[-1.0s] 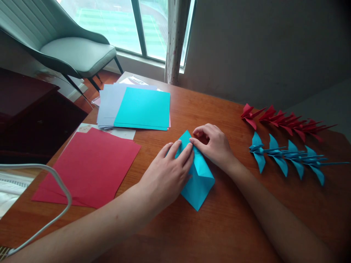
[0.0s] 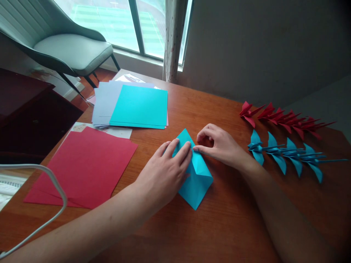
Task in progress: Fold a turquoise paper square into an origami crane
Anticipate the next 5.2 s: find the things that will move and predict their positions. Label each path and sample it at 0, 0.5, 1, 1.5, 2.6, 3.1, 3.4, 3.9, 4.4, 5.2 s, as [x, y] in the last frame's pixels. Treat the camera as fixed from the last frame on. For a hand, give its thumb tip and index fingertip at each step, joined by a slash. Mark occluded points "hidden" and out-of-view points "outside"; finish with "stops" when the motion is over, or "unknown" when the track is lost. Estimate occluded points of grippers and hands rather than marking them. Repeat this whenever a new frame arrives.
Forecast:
left hand: [189, 171]/[194, 151] [190, 171]/[193, 151] [190, 171]/[192, 152] [189, 171]/[194, 151] [189, 171]/[193, 151] [189, 172]/[194, 151] [190, 172]/[193, 151] [190, 170]/[189, 144] [191, 170]/[191, 146] [177, 145]/[176, 135]
right hand: [194, 147]/[199, 143] [194, 144]/[200, 143] [183, 124]/[190, 126] [196, 146]/[202, 143] [185, 125]/[192, 127] [195, 149]/[202, 144] [200, 145]/[203, 144] [213, 152]/[210, 141] [206, 156]/[201, 145] [200, 162]/[203, 158]

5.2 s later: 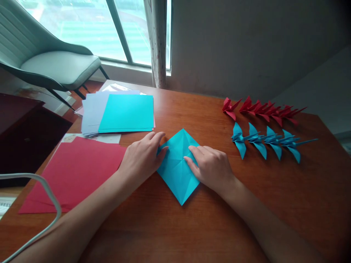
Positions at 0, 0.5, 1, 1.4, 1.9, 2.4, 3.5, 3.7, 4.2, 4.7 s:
turquoise origami paper square: [182, 162] [181, 164] [184, 163] [185, 164] [188, 165] stops
left hand: [164, 145]/[163, 135] [176, 151]/[178, 144] [172, 159]/[181, 144] [176, 163]/[186, 148] [190, 177]/[190, 152] [191, 183]/[189, 153] [191, 181]/[188, 152] stops
right hand: [187, 158]/[190, 155] [185, 159]/[185, 148] [189, 153]/[190, 140] [191, 150]/[190, 134] [191, 150]/[188, 137] [190, 150]/[188, 137] [191, 152]/[182, 142] [191, 151]/[183, 141] [192, 146]/[191, 132] [192, 145]/[191, 130]

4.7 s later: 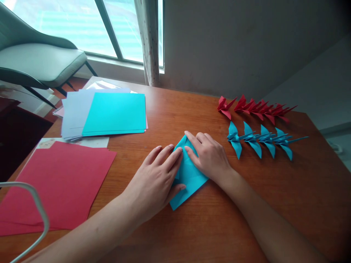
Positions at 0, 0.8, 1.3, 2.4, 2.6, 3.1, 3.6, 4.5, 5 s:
right hand: [187, 146]/[186, 131] [187, 149]/[178, 142] [175, 144]/[178, 127] [183, 136]/[184, 126] [185, 133]/[186, 126] [191, 125]/[189, 123] [188, 129]/[184, 127] [196, 142]/[191, 137] [187, 138]/[190, 127]

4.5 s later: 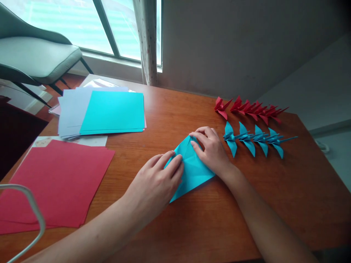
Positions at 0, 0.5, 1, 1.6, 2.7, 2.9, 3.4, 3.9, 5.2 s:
left hand: [179, 176]/[182, 167] [180, 177]/[183, 165] [180, 178]/[183, 166] [180, 176]/[185, 161] [178, 170]/[183, 154] [178, 171]/[183, 154] [175, 171]/[181, 157] [177, 170]/[183, 156] [177, 175]/[184, 164]
right hand: [193, 141]/[189, 136] [185, 137]/[187, 127] [180, 142]/[186, 128] [179, 142]/[184, 128] [185, 135]/[186, 128] [185, 135]/[185, 128] [184, 135]/[185, 127] [184, 136]/[186, 127] [177, 145]/[185, 127]

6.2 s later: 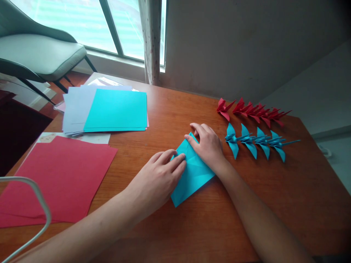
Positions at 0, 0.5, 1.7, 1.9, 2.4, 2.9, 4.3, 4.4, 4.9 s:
turquoise origami paper square: [188, 166] [189, 166] [184, 166] [181, 168] [177, 159] [182, 165] [187, 151] [189, 148] [194, 146]
left hand: [180, 174]/[186, 165] [180, 175]/[186, 165] [168, 153]/[173, 146] [166, 149]/[170, 139] [160, 141]/[158, 118] [172, 158]/[174, 146] [165, 140]/[163, 128] [166, 138]/[165, 131] [161, 137]/[171, 128]
right hand: [188, 135]/[190, 127] [183, 139]/[189, 126] [194, 133]/[192, 128] [196, 134]/[193, 127] [191, 139]/[190, 141] [197, 147]/[198, 152] [207, 138]/[206, 138] [210, 137]/[209, 136] [216, 134]/[214, 135]

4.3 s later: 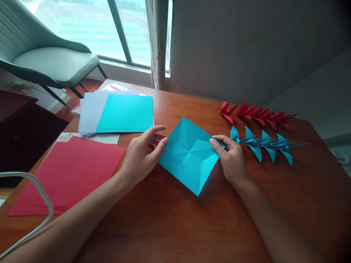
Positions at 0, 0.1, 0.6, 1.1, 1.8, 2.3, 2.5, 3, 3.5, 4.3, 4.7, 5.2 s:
turquoise origami paper square: [190, 152] [192, 149] [197, 147] [196, 148] [193, 151] [191, 153] [192, 152] [194, 152] [192, 152] [196, 149] [193, 153] [192, 149]
left hand: [169, 140]/[167, 130] [170, 138]/[169, 132] [165, 137]/[175, 129] [184, 172]/[180, 127] [187, 175]/[183, 130] [184, 170]/[185, 137] [185, 170]/[183, 137] [185, 173]/[187, 137] [182, 166]/[187, 137] [186, 171]/[182, 129] [188, 172]/[186, 136] [179, 158]/[181, 137]
right hand: [210, 139]/[209, 139] [213, 138]/[212, 138] [219, 136]/[217, 137] [217, 137]/[216, 137] [214, 140]/[213, 139] [212, 141]/[211, 141] [212, 141]/[210, 141] [213, 139]/[211, 140] [214, 138]/[212, 139] [201, 152]/[199, 144] [197, 157]/[194, 147] [203, 162]/[192, 136]

